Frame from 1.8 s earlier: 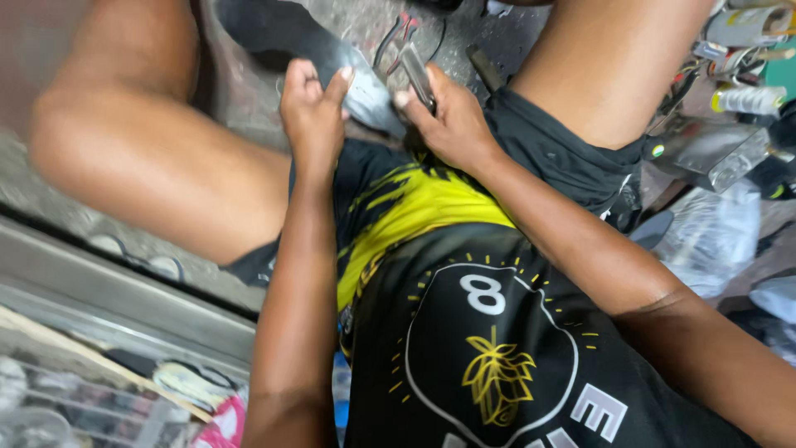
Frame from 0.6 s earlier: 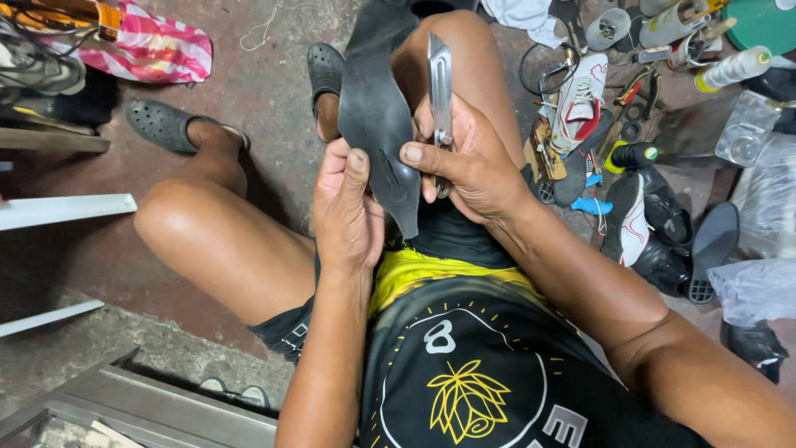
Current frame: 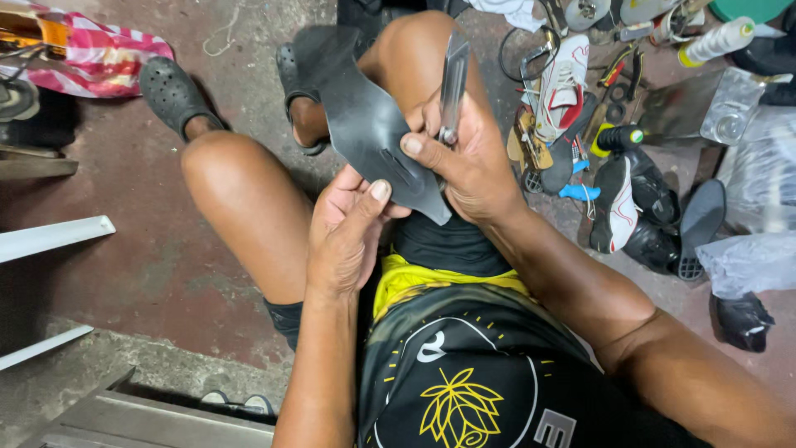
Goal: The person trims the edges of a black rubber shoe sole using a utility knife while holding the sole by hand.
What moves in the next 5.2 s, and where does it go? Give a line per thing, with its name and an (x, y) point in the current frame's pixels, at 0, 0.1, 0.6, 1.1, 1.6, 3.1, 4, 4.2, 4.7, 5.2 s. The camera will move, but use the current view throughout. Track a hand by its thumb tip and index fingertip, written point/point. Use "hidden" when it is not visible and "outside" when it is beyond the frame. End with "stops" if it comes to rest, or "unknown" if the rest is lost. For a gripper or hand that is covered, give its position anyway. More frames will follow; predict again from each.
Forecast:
black rubber shoe sole: (363, 122) (367, 133) (360, 124) (362, 126) (366, 116) (294, 207) (298, 207) (303, 203) (295, 200) (304, 193)
silver utility knife: (453, 97) (449, 99) (431, 99) (443, 103) (445, 105) (345, 220) (345, 221) (344, 219) (351, 221) (359, 218)
left hand: (382, 185)/(393, 155) (386, 182)/(392, 155) (390, 180)/(386, 157) (379, 181)/(385, 160) (386, 176)/(393, 153) (324, 226)/(306, 231) (327, 223)/(312, 228) (322, 220)/(308, 231) (321, 196)/(321, 199) (326, 191)/(319, 201)
right hand: (410, 144)/(432, 128) (406, 143)/(428, 132) (404, 139)/(417, 125) (403, 145)/(425, 139) (410, 142)/(430, 138) (352, 230)/(357, 220) (352, 229)/(357, 218) (355, 228)/(359, 219) (371, 234)/(371, 216) (376, 235)/(378, 215)

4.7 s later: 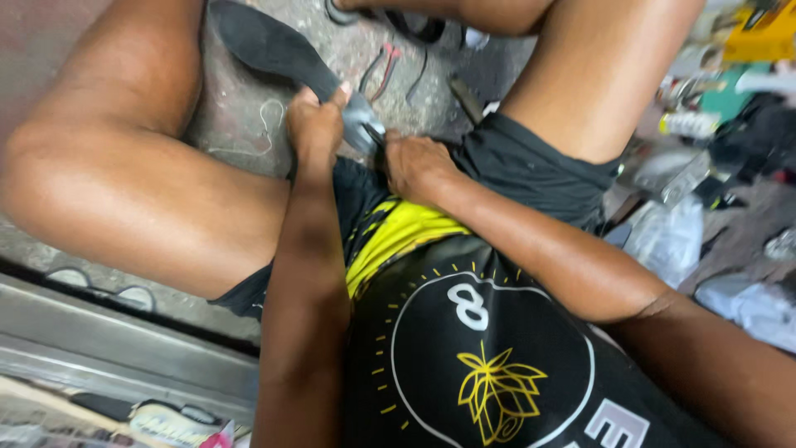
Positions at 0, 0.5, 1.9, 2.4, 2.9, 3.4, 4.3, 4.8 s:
black rubber shoe sole: (311, 70) (321, 67) (519, 78) (588, 69) (617, 67) (602, 66) (348, 94) (316, 87)
silver utility knife: (377, 137) (385, 139) (607, 81) (670, 84) (698, 86) (666, 85) (441, 98) (387, 142)
left hand: (350, 87)/(340, 89) (353, 84)/(332, 89) (531, 138)/(529, 71) (588, 149)/(578, 85) (631, 158)/(622, 55) (604, 152)/(581, 73) (357, 127)/(357, 126) (349, 131)/(324, 123)
right hand: (396, 164)/(400, 145) (399, 169)/(405, 147) (553, 132)/(564, 110) (624, 140)/(622, 120) (651, 129)/(643, 117) (640, 123)/(619, 111) (431, 123)/(436, 120) (398, 159)/(404, 154)

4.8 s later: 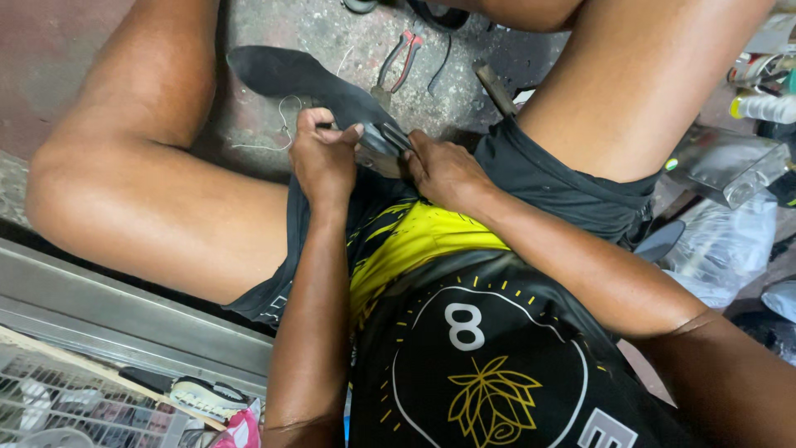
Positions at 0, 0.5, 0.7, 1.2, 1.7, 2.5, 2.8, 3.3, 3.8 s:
black rubber shoe sole: (326, 90) (334, 94) (342, 103) (341, 103) (341, 104) (336, 106) (326, 103) (337, 109) (331, 102)
right hand: (408, 157)/(416, 151) (407, 156)/(411, 148) (407, 156)/(408, 146) (403, 154)/(408, 147) (402, 151)/(409, 145) (404, 169)/(410, 146) stops

